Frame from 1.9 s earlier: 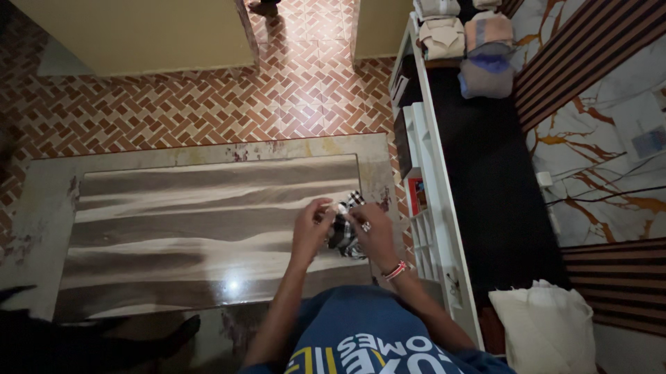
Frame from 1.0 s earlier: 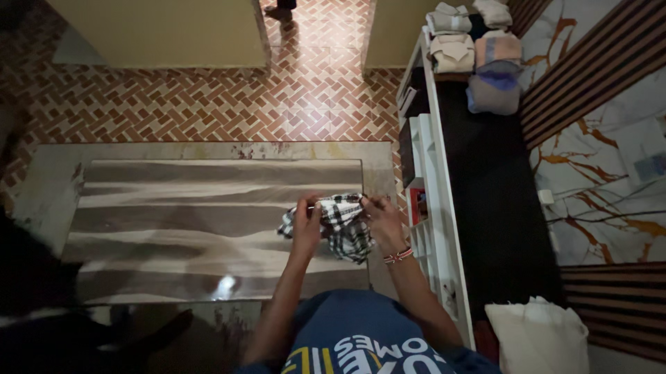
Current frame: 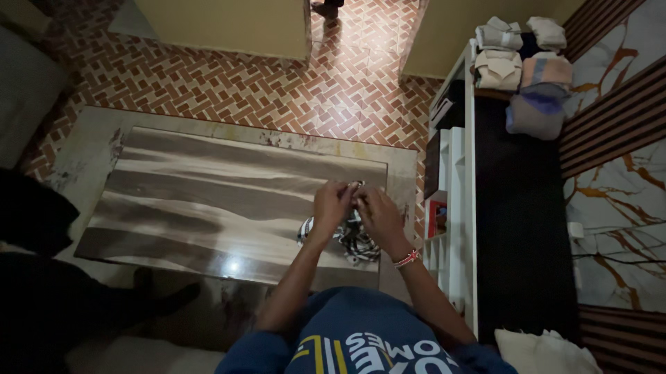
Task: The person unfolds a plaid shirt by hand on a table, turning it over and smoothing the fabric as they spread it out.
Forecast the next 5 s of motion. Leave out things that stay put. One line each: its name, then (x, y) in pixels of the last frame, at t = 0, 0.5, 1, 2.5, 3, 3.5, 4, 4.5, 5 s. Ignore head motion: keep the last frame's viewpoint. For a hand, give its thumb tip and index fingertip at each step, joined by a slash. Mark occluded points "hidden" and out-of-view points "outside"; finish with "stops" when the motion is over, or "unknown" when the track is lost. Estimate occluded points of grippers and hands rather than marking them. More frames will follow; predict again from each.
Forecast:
black and white plaid shirt: (350, 231) (333, 223) (331, 231) (343, 230) (340, 238) (328, 234) (329, 237) (334, 234) (358, 223)
left hand: (356, 185)/(350, 190) (356, 189)/(351, 192) (360, 199)/(354, 201) (365, 220)/(356, 188) (357, 197)/(359, 204) (355, 201)/(360, 213) (372, 214)/(376, 208) (378, 213)/(381, 202) (352, 219)/(349, 215)
right hand: (361, 204)/(358, 196) (357, 212)/(354, 211) (361, 217)/(359, 215) (364, 195)/(364, 187) (358, 205)/(355, 195) (364, 216)/(363, 214) (370, 236)/(366, 230) (373, 228)/(373, 226) (399, 192)/(402, 184)

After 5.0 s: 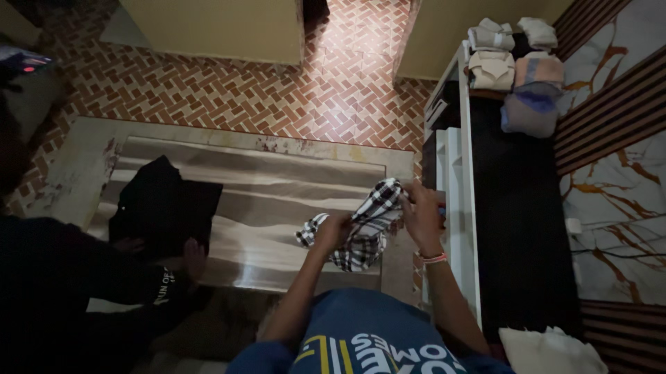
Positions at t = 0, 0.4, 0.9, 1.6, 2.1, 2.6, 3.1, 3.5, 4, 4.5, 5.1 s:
black and white plaid shirt: (360, 229) (350, 232) (355, 234) (345, 233) (345, 232) (348, 231) (357, 234) (358, 237) (363, 233) (362, 236) (365, 230)
left hand: (353, 225)/(351, 221) (376, 205)/(360, 194) (355, 206)/(356, 205) (368, 214)/(366, 210) (378, 221)/(377, 214) (374, 221)/(374, 217) (366, 219)/(363, 204) (360, 218)/(359, 218) (357, 210)/(346, 204) (367, 209)/(363, 193) (358, 202)/(362, 198)
right hand: (400, 197)/(404, 189) (374, 214)/(372, 199) (368, 227)/(368, 218) (373, 230)/(371, 231) (374, 236)/(370, 238) (377, 235)/(381, 234) (379, 236)/(378, 225) (383, 226)/(382, 218) (407, 197)/(406, 189) (394, 201)/(399, 195) (397, 202)/(401, 187)

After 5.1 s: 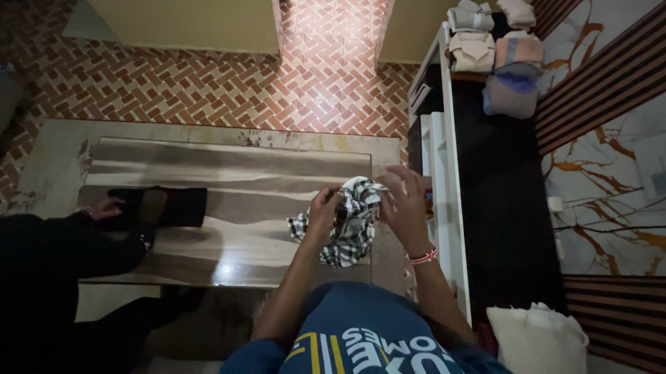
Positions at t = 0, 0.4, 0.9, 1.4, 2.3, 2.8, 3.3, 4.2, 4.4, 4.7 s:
black and white plaid shirt: (349, 223) (347, 230) (348, 228) (351, 233) (343, 232) (342, 237) (346, 239) stops
left hand: (341, 195)/(344, 190) (349, 201)/(351, 193) (347, 196)/(347, 191) (361, 203)/(356, 181) (343, 213)/(349, 203) (340, 220)/(341, 218) (342, 228)/(341, 224) (351, 232)/(344, 229) (353, 230)/(351, 218) (361, 229)/(354, 210)
right hand: (378, 194)/(381, 178) (368, 200)/(365, 189) (386, 184)/(390, 181) (373, 183)/(380, 183) (385, 203)/(380, 185) (370, 227)/(362, 220) (361, 226)/(359, 215) (350, 248)/(364, 228) (356, 240)/(370, 223) (364, 231)/(371, 224)

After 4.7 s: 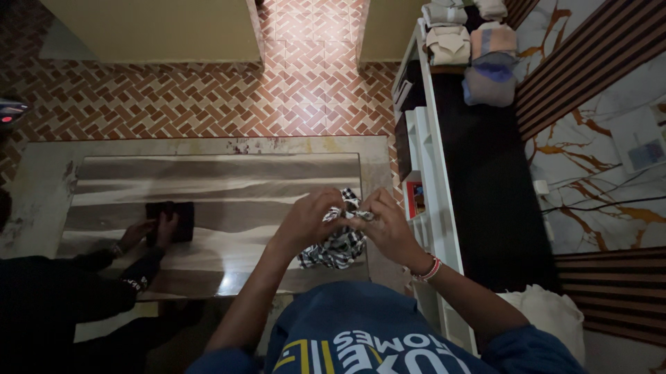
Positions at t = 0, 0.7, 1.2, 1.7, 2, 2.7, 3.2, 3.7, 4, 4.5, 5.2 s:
black and white plaid shirt: (336, 235) (335, 221) (347, 209) (336, 226) (352, 225) (312, 223) (291, 167) (300, 218) (298, 208) (300, 222) (293, 210)
left hand: (350, 223)/(341, 204) (312, 194)/(292, 177) (320, 203)/(295, 191) (335, 212)/(315, 168) (308, 219)/(308, 206) (273, 230)/(274, 218) (272, 183)/(278, 175) (302, 280)/(302, 276) (299, 257)/(298, 254) (294, 273)/(290, 264) (293, 189)/(282, 187)
right hand: (351, 224)/(358, 217) (378, 184)/(375, 182) (385, 170)/(412, 132) (344, 207)/(344, 191) (359, 192)/(363, 179) (351, 214)/(359, 213) (324, 179)/(316, 168) (311, 281)/(305, 278) (306, 245)/(308, 240) (315, 247)/(316, 236) (301, 205)/(302, 199)

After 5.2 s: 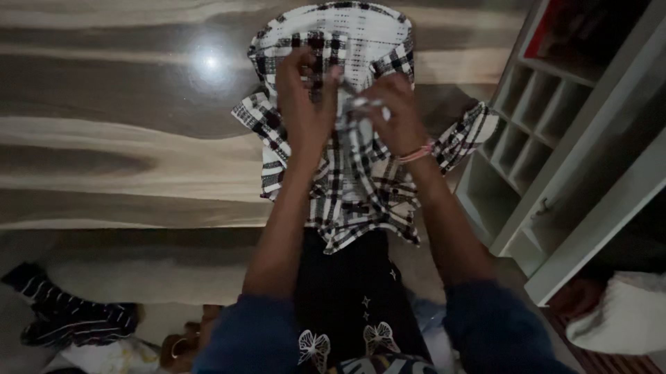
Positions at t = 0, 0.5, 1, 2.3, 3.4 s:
left hand: (339, 70)/(306, 49) (315, 88)/(302, 78) (326, 101)/(315, 92) (351, 137)/(348, 128) (351, 152)/(341, 139)
right hand: (356, 108)/(360, 95) (359, 102)/(369, 93) (386, 64)/(404, 42) (378, 127)/(380, 128) (365, 134)/(373, 125)

